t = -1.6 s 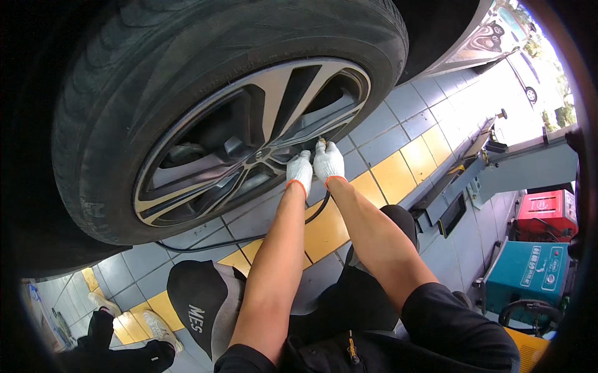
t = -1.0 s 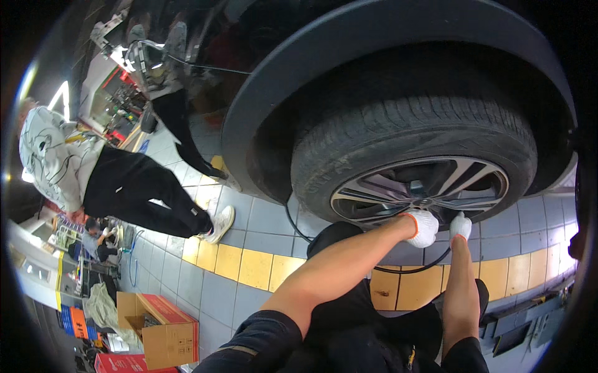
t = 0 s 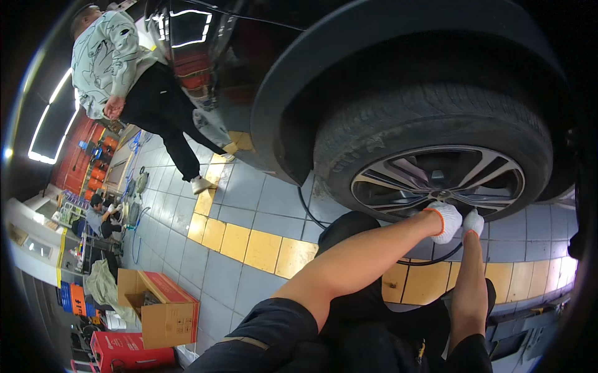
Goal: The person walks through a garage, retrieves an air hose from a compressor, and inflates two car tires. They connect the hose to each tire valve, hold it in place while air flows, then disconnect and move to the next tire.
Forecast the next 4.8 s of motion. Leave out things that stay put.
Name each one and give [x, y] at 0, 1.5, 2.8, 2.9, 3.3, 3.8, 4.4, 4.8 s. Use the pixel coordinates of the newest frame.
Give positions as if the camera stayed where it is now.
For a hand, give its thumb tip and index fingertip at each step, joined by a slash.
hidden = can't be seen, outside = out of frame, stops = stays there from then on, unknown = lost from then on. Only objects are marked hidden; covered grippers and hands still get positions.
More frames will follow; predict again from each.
black air hose: [430, 262] [427, 263] [437, 260] [437, 260] [439, 259] [433, 258] [300, 203] [398, 255]
left hand: [442, 233]/[442, 231] [455, 233]/[446, 230] [452, 236]/[450, 230] [451, 236]/[450, 230] [453, 236]/[454, 230] [449, 236]/[447, 233] [505, 275]/[501, 264] [509, 354]/[511, 339]
right hand: [473, 207]/[469, 216] [474, 208]/[470, 218] [477, 205]/[469, 213] [477, 205]/[469, 213] [477, 204]/[469, 210] [478, 206]/[471, 201] [472, 205]/[467, 211] [463, 204]/[460, 211]

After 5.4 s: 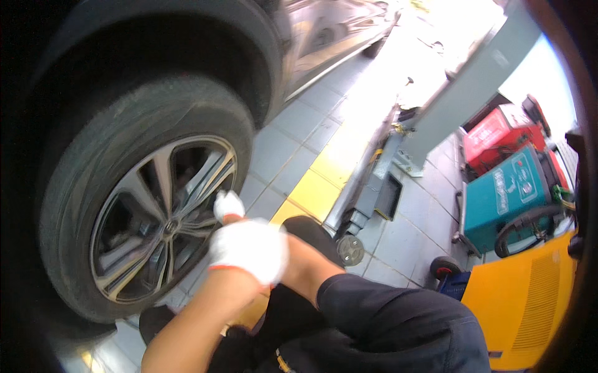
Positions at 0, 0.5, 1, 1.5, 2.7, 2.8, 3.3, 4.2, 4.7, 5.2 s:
left hand: [278, 255]/[267, 256] [206, 244]/[199, 249] [209, 242]/[201, 248] [223, 239]/[214, 241] [215, 242]/[207, 242] [215, 243]/[207, 244] [212, 248]/[203, 248] [214, 246]/[204, 247] stops

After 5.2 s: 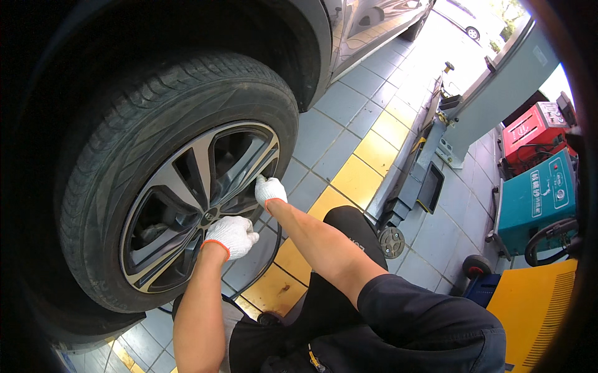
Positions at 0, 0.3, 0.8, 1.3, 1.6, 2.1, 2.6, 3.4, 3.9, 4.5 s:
black air hose: [266, 268] [267, 268] [266, 268] [267, 267] [266, 268] [268, 266] [268, 267] [298, 223] stops
left hand: [255, 237]/[247, 236] [256, 237]/[248, 235] [257, 238]/[250, 235] [256, 239]/[250, 237] [256, 239]/[250, 237] [257, 239]/[251, 237] [256, 239]/[251, 237] [271, 220]/[272, 213] [276, 214]/[274, 203] [275, 217]/[273, 207]
right hand: [260, 174]/[264, 186] [260, 174]/[264, 186] [260, 174]/[265, 186] [260, 174]/[264, 185] [261, 174]/[265, 186] [260, 174]/[265, 185] [261, 174]/[265, 186] [276, 160]/[282, 171] [274, 161]/[274, 171] [275, 159]/[275, 168]

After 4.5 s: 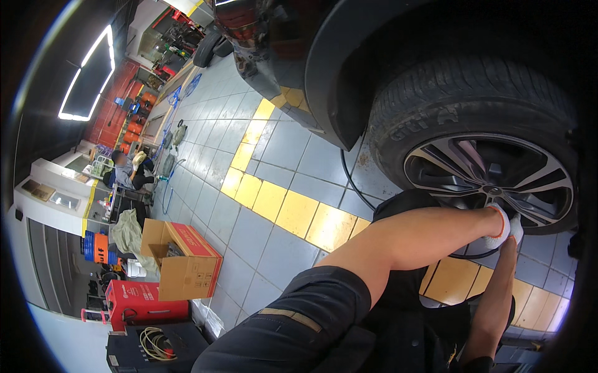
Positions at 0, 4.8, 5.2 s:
left hand: [492, 243]/[495, 235] [507, 237]/[510, 227] [494, 239]/[501, 232]

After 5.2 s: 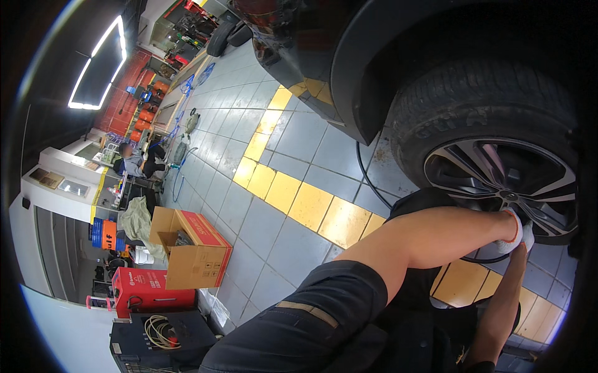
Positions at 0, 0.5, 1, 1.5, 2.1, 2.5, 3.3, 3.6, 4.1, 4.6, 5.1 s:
black air hose: [484, 261] [483, 261] [483, 262] [478, 261] [453, 252] stops
left hand: [506, 244]/[512, 238] [506, 243]/[512, 238] [509, 244]/[513, 237] [502, 243]/[502, 241] [494, 247]/[489, 237] [495, 243]/[487, 235] [492, 246]/[485, 236] stops

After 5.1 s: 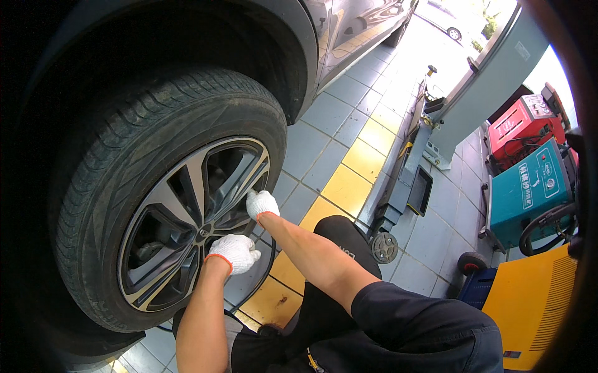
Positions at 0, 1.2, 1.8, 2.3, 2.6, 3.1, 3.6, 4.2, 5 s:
black air hose: [263, 280] [263, 279] [263, 280] [281, 286] [302, 238] stops
left hand: [258, 255]/[249, 256] [258, 255]/[249, 256] [258, 255]/[248, 255] [252, 221]/[249, 226] [257, 187]/[267, 192] [252, 190]/[263, 190] stops
right hand: [250, 189]/[256, 200] [251, 188]/[256, 199] [252, 189]/[256, 199] [264, 200]/[274, 206] [302, 148]/[302, 165] stops

